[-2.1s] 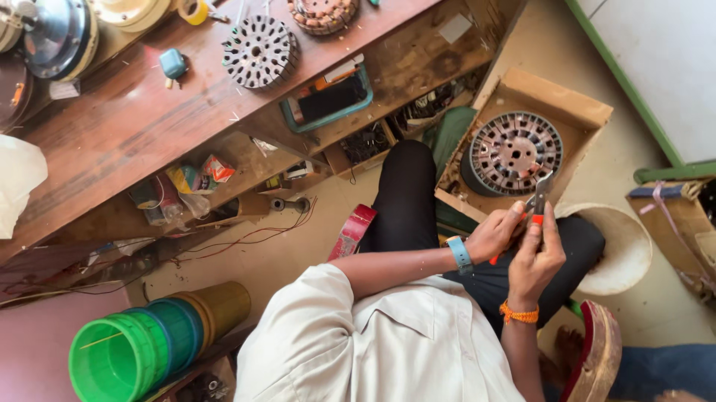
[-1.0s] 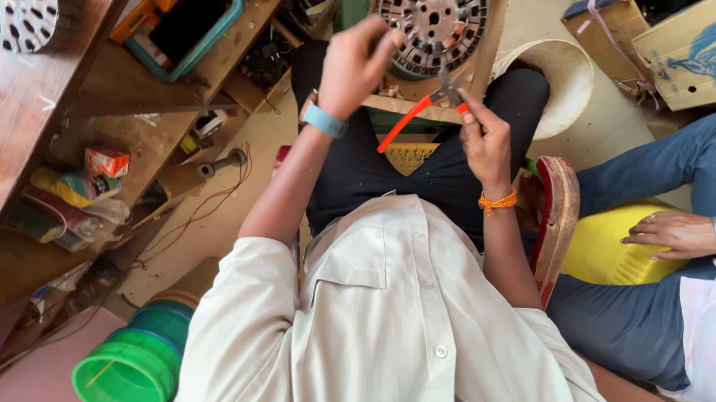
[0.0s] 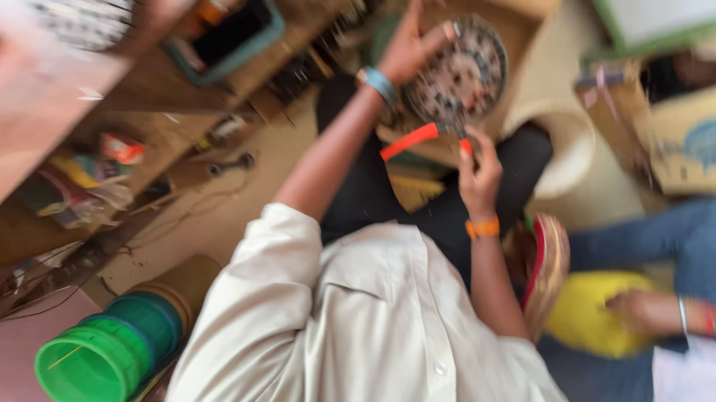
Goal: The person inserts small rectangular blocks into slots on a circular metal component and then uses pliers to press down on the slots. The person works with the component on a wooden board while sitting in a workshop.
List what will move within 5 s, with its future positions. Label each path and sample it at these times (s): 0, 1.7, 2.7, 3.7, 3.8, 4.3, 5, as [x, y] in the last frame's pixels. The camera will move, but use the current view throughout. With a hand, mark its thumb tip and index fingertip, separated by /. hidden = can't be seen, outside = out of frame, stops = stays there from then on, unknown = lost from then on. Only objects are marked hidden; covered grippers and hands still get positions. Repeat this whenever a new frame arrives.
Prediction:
orange-handled pliers: [450, 128] [464, 122] [463, 133] [466, 140] [467, 139] [479, 141] [617, 160]
left hand: [459, 18]/outside [410, 142]/[405, 134] [448, 179]/[438, 177] [422, 58]/[416, 36] [422, 55]/[418, 29] [428, 54]/[424, 17] [454, 117]/[483, 31]
right hand: [466, 148]/[470, 130] [492, 143]/[488, 121] [466, 150]/[439, 158] [451, 174]/[437, 166] [454, 178]/[437, 163] [484, 162]/[485, 138] [582, 167]/[585, 154]

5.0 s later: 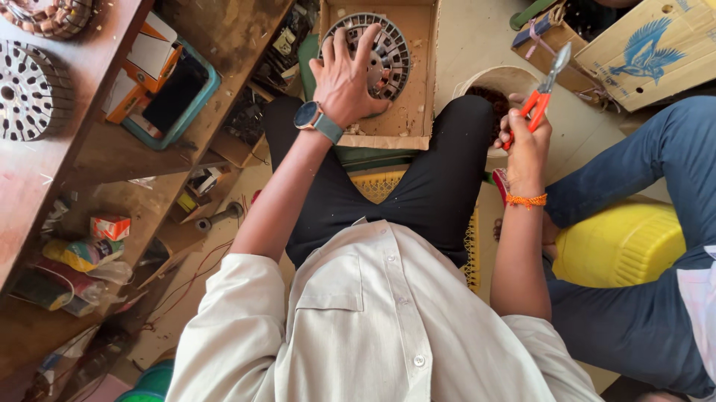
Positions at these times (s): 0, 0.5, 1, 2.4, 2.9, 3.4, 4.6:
orange-handled pliers: [541, 96] [527, 97] [420, 102] [386, 115] [386, 120] stops
left hand: [385, 106]/[374, 24] [374, 105]/[382, 34] [405, 128]/[423, 133] [362, 26]/[370, 17] unknown
right hand: [514, 113]/[513, 101] [521, 106]/[497, 101] [445, 116]/[428, 105] [411, 123]/[423, 91] [412, 128]/[405, 118] [407, 129]/[404, 117] [386, 140]/[375, 148]

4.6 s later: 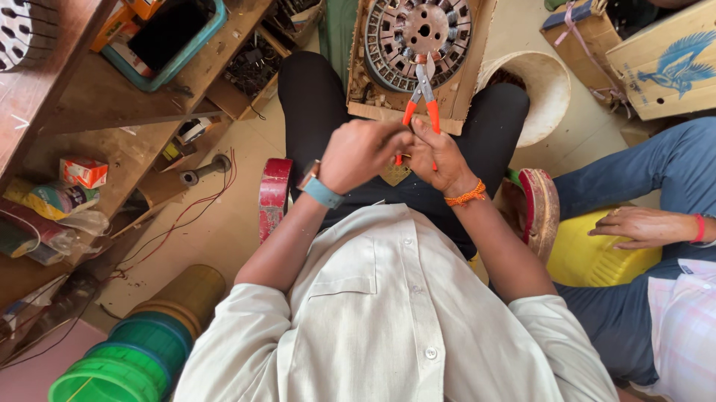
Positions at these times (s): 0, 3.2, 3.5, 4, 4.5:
right hand: [418, 121]/[404, 127] [463, 109]/[448, 95] [452, 123]/[452, 89] [441, 113]/[411, 128] [423, 130]/[415, 137]

